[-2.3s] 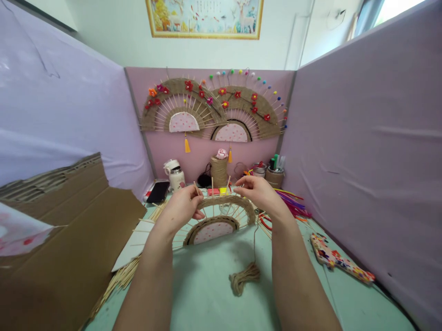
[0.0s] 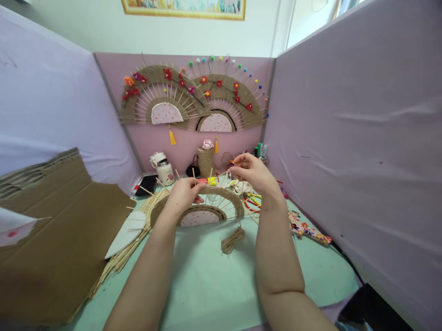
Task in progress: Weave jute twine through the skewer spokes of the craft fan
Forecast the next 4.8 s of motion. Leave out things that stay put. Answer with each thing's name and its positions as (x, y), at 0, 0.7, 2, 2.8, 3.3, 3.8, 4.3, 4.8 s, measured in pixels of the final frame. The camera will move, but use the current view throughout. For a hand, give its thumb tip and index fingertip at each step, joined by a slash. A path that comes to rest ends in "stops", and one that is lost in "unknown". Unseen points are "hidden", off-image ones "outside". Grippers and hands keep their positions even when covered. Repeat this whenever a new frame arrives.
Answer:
jute-woven skewer fan frame: (198, 203) (197, 202) (195, 202) (182, 198) (190, 202) (194, 203) stops
small bundle of jute twine: (233, 240) (242, 233) (243, 233) (242, 247) (245, 273) stops
left hand: (206, 184)/(204, 189) (207, 183)/(205, 186) (216, 183)/(217, 186) (197, 175)/(200, 178) (213, 183)/(214, 186) (220, 190)/(221, 193) stops
right hand: (231, 168)/(235, 164) (236, 187)/(239, 188) (237, 198)/(241, 194) (285, 197)/(271, 205) (234, 226)/(232, 218) (227, 227)/(226, 211) (235, 198)/(234, 205) (247, 193)/(248, 195)

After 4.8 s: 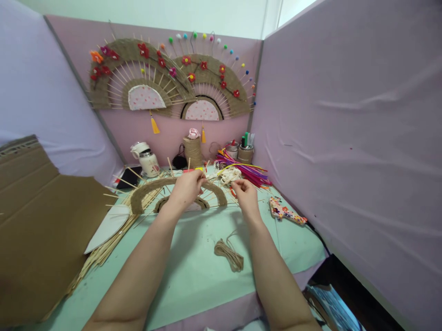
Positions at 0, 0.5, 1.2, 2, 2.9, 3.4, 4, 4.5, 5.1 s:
jute-woven skewer fan frame: (180, 194) (180, 194) (180, 193) (181, 192) (180, 193) (178, 189) (174, 186) (171, 185) (167, 183)
left hand: (205, 179)/(206, 183) (204, 179)/(205, 184) (204, 179)/(204, 183) (208, 177)/(213, 168) (214, 181)/(214, 186) (206, 174)/(207, 178) (199, 169)/(201, 173) (195, 166)/(197, 169) (187, 163)/(191, 167)
right hand: (232, 182)/(233, 184) (242, 177)/(243, 173) (234, 192)/(229, 194) (232, 197)/(225, 196) (230, 197)/(226, 199) (229, 188)/(227, 191) (245, 181)/(242, 182) (229, 195)/(230, 199) (223, 193)/(224, 200)

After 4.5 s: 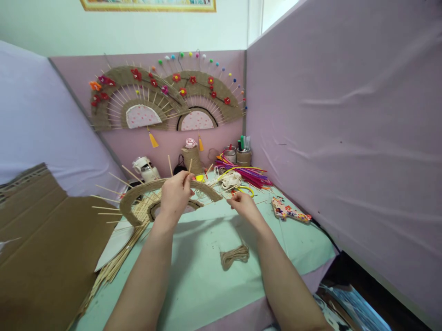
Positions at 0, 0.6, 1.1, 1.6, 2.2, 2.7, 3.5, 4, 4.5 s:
jute-woven skewer fan frame: (171, 197) (167, 195) (173, 199) (196, 191) (206, 200) (209, 221) (207, 212) (196, 201) (196, 200)
small bundle of jute twine: (235, 256) (235, 256) (235, 256) (235, 256) (235, 256) (235, 256) (235, 256) (231, 254) (218, 259)
left hand: (192, 176)/(195, 179) (183, 174)/(188, 177) (177, 186)/(182, 186) (201, 207)/(204, 209) (181, 207)/(187, 211) (165, 224)/(178, 213) (172, 232)/(188, 217) (158, 212)/(180, 209) (160, 212)/(176, 219)
right hand: (229, 200)/(231, 204) (222, 199)/(224, 205) (221, 221)/(218, 219) (210, 252)/(208, 246) (195, 236)/(191, 236) (189, 240)/(186, 240) (186, 238)/(194, 241) (177, 221)/(187, 226) (161, 261)/(167, 263)

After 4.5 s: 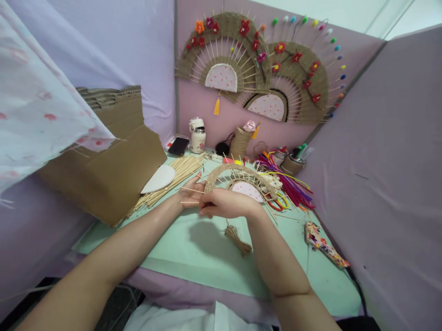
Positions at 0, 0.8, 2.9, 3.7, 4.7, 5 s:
jute-woven skewer fan frame: (242, 180) (242, 178) (244, 178) (247, 178) stops
small bundle of jute twine: (238, 240) (230, 225) (208, 209) (205, 204) (224, 218) (224, 218)
left hand: (205, 173)/(217, 186) (192, 170)/(198, 170) (210, 176)/(210, 170) (214, 188)/(213, 184) (212, 189)/(214, 173) (216, 186)/(215, 178)
right hand: (202, 214)/(206, 219) (212, 166)/(213, 171) (183, 169)/(179, 169) (187, 167)/(187, 166) (221, 171)/(223, 176) (218, 172)/(219, 176)

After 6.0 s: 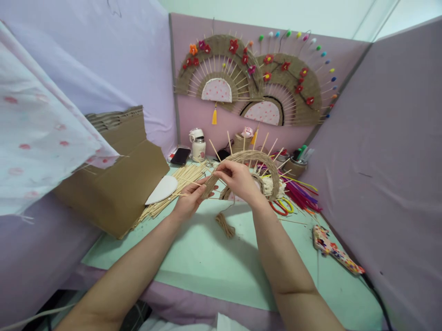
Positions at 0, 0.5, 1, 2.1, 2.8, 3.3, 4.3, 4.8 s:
jute-woven skewer fan frame: (245, 176) (244, 177) (246, 176) (243, 174) (246, 175) (246, 177) (234, 184) (227, 184)
small bundle of jute twine: (225, 225) (222, 226) (217, 222) (235, 217) (240, 215) (240, 215) (233, 217) (235, 215)
left hand: (207, 185)/(210, 177) (206, 183)/(209, 178) (206, 184)/(210, 179) (206, 183)/(208, 178) (207, 184)/(209, 177) (204, 198)/(212, 177) (211, 159)/(210, 150) (209, 164)/(208, 168)
right hand: (216, 172)/(216, 176) (219, 165)/(221, 164) (224, 157)/(220, 143) (247, 160)/(248, 162) (239, 158)/(239, 155) (237, 158)/(234, 160) (214, 173)/(214, 176) (217, 178)/(219, 172)

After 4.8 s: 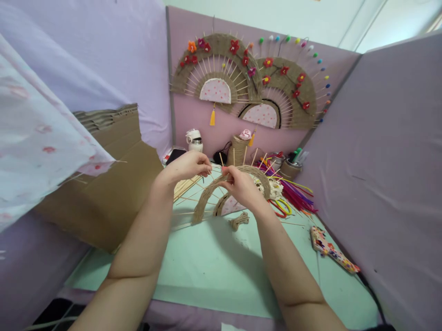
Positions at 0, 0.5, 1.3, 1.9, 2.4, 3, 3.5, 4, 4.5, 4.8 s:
small bundle of jute twine: (239, 221) (240, 220) (240, 222) (239, 222) (238, 219) (230, 228) (216, 228) (248, 212) stops
left hand: (213, 169)/(211, 173) (219, 172)/(218, 177) (225, 172)/(224, 175) (218, 178)/(224, 176) (218, 181)/(222, 181) (219, 180)/(219, 183) (216, 179)/(219, 182) (217, 178)/(220, 177) (238, 161)/(232, 129) (254, 168)/(253, 137)
right hand: (220, 183)/(221, 176) (227, 179)/(225, 173) (222, 177)/(222, 178) (223, 178)/(224, 173) (229, 174)/(231, 169) (235, 172)/(235, 166) (242, 160)/(240, 151) (248, 170)/(248, 173) stops

